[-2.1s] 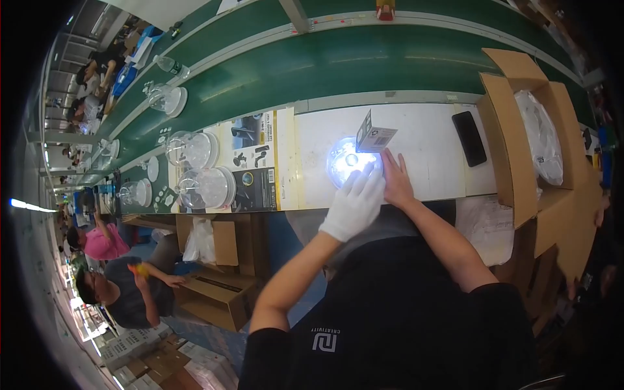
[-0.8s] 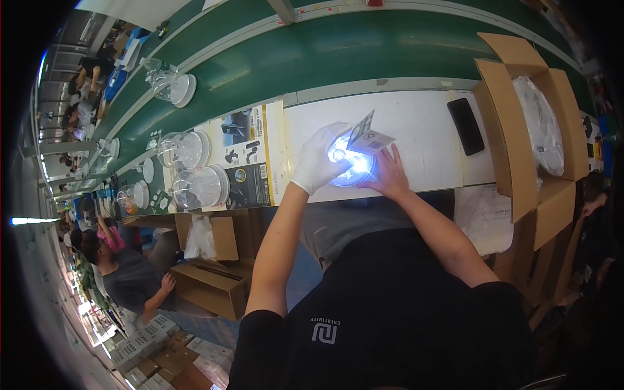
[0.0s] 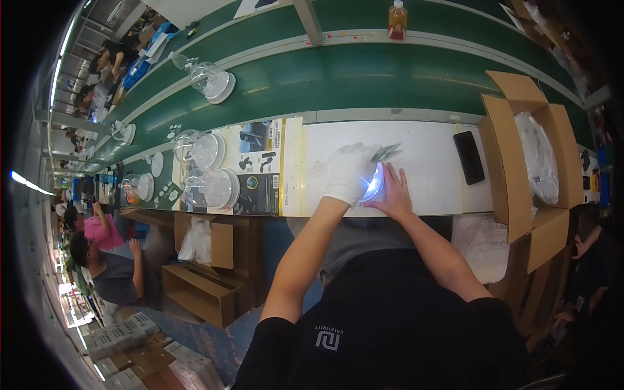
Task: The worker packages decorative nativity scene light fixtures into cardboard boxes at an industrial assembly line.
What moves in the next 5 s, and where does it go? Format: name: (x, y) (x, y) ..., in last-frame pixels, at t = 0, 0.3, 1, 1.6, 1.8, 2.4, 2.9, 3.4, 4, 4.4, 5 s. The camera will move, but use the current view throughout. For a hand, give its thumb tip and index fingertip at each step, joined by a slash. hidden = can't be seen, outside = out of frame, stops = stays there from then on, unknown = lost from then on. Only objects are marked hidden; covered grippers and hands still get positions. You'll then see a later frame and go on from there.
clear dome light with tag: (361, 179) (353, 175) (360, 176) (358, 174) (361, 174) (331, 171) (247, 144) (232, 138) stops
clear dome light with tag: (212, 82) (212, 82) (212, 82) (212, 82) (212, 82) (212, 82) (212, 82) (212, 82) (325, 39) (356, 29) (334, 183)
left hand: (377, 162)/(376, 145) (360, 187)/(369, 165) (374, 183)/(375, 181) (375, 174)/(371, 171) (381, 171)/(373, 165) (310, 146)/(300, 149) (230, 125)/(224, 129) (218, 119)/(208, 116) (314, 35)/(304, 33) (322, 33)/(309, 39) (299, 153)/(292, 161)
right hand: (364, 206)/(384, 164) (366, 202)/(378, 164) (370, 205)/(378, 174) (367, 204)/(380, 169) (371, 203)/(384, 169) (380, 195)/(392, 164) (378, 196)/(390, 167) (376, 196)/(387, 168) (371, 198)/(383, 171) (371, 196)/(385, 169) (350, 208)/(348, 187)

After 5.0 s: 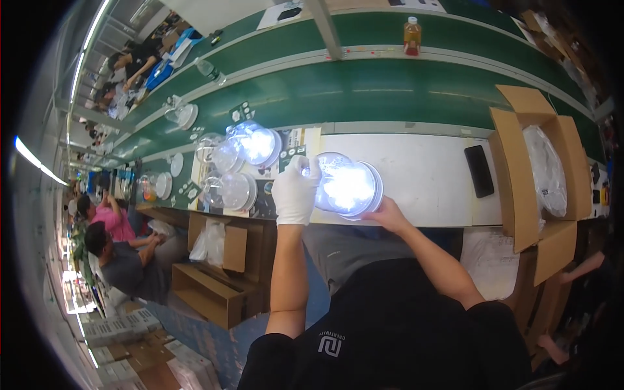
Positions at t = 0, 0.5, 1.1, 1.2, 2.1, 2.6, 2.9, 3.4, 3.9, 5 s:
clear dome light with tag: (346, 186) (364, 191) (371, 187) (375, 188) (368, 185) (363, 189) (361, 189) (366, 187) (371, 187) (313, 192)
left hand: (314, 160)/(308, 167) (352, 174)/(346, 173) (365, 212)/(344, 176) (377, 201)/(362, 163) (378, 223)/(388, 208) (393, 190)/(389, 189) (385, 194)/(384, 181) (362, 199)/(351, 178) (374, 196)/(385, 178) (321, 190)/(296, 172)
right hand: (361, 217)/(361, 197) (392, 186)/(385, 189) (376, 220)/(393, 179) (376, 218)/(394, 177) (376, 216)/(391, 179) (379, 211)/(386, 187) (376, 210)/(382, 184) (373, 219)/(390, 179) (372, 217)/(388, 180) (345, 218)/(354, 181)

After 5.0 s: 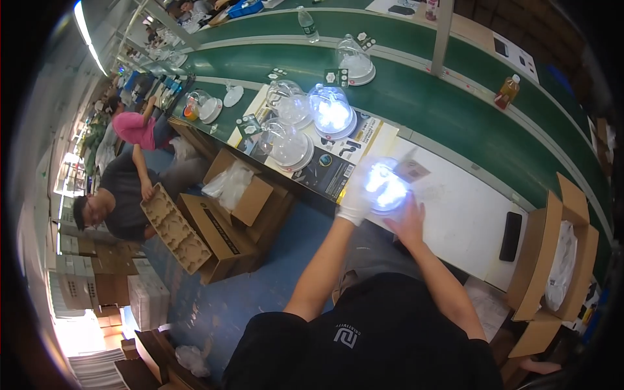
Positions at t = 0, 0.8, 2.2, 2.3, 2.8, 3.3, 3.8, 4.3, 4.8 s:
clear dome light with tag: (384, 185) (327, 156) (309, 150) stops
clear dome light with tag: (355, 61) (355, 61) (425, 83) (423, 80) (449, 167) (424, 203) (429, 208) (452, 215) (449, 211)
left hand: (387, 187)/(372, 159) (360, 188)/(365, 178) (419, 65)/(420, 61) (422, 68)/(423, 63) (441, 132)/(443, 127) (393, 167)/(390, 168) (394, 187)/(391, 180) (445, 214)/(445, 190) (430, 212)/(432, 194)
right hand: (386, 221)/(411, 192) (379, 192)/(386, 170) (402, 216)/(406, 205) (402, 215)/(405, 204) (426, 208)/(442, 192) (426, 223)/(424, 220) (438, 222)/(428, 219) (440, 232)/(451, 221) (419, 240)/(450, 213)

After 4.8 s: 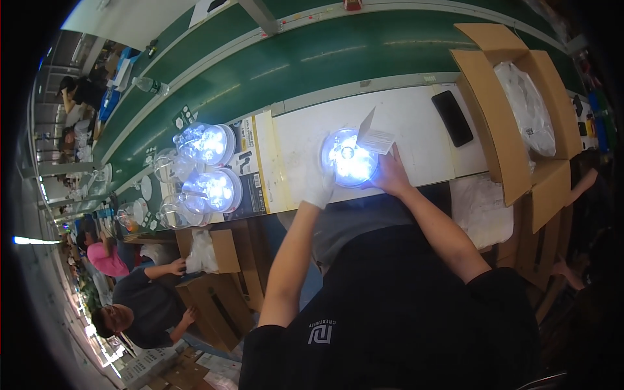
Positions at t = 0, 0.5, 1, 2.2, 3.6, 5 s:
clear dome light with tag: (350, 157) (346, 152) (349, 157) (361, 153) (351, 147) (312, 167)
left hand: (345, 162)/(336, 143) (367, 179)/(377, 159) (381, 160)/(375, 147) (358, 155)/(341, 131) (364, 132)/(351, 120) (262, 192)/(255, 171)
right hand: (363, 187)/(374, 142) (363, 185)/(372, 143) (366, 179)/(372, 146) (364, 182)/(378, 138) (366, 172)/(380, 134) (358, 181)/(351, 155)

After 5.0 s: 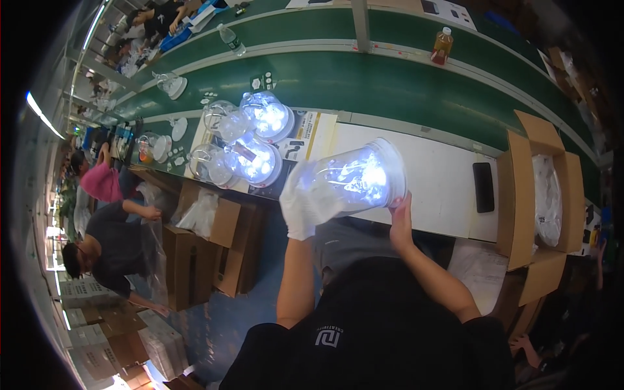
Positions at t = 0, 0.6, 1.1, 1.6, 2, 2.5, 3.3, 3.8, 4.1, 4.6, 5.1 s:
clear dome light with tag: (356, 179) (383, 187) (391, 187) (312, 172) (302, 169) (291, 170) (298, 171) (299, 167) (314, 125) (309, 119) (307, 117)
left hand: (308, 181)/(308, 161) (383, 163)/(388, 153) (388, 188)/(378, 167) (305, 193)/(286, 184) (292, 194)/(275, 190) (284, 190)/(269, 179) (288, 145)/(278, 139) (291, 138)/(283, 144) (299, 98)/(293, 105) (303, 88)/(293, 93) (271, 233)/(255, 229)
right hand: (394, 205)/(393, 183) (415, 190)/(402, 207) (394, 204)/(395, 197) (328, 203)/(340, 165) (320, 202)/(326, 166) (397, 198)/(402, 179) (403, 202)/(412, 186) (402, 204)/(412, 190) (401, 203)/(410, 189) (403, 202)/(412, 188) (410, 197)/(416, 182)

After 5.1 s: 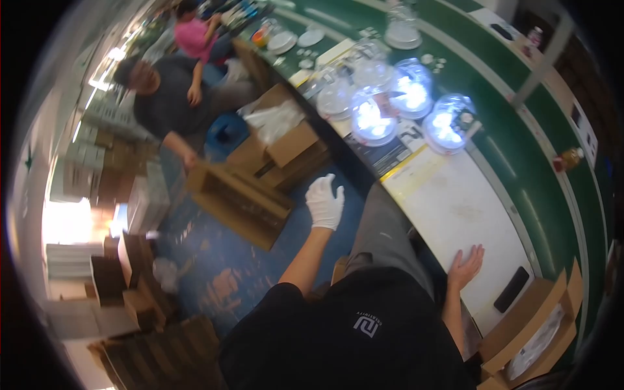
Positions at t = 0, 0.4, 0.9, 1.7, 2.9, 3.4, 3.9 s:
clear dome light with tag: (403, 26) (403, 26) (403, 26) (403, 26) (462, 69) (474, 78) (561, 138)
long cardboard box: (239, 203) (253, 197) (262, 180) (322, 215) (495, 235) (487, 235) (450, 237)
left hand: (340, 188)/(328, 175) (312, 237)/(293, 223) (288, 205)/(283, 209) (235, 253)/(233, 240) (468, 52)/(463, 41) (479, 56)/(475, 52) (572, 54)/(579, 53)
right hand: (462, 251)/(475, 244) (464, 253)/(477, 245) (462, 255)/(477, 246) (230, 241)/(268, 213) (563, 303)/(550, 315) (556, 303)/(552, 302) unknown

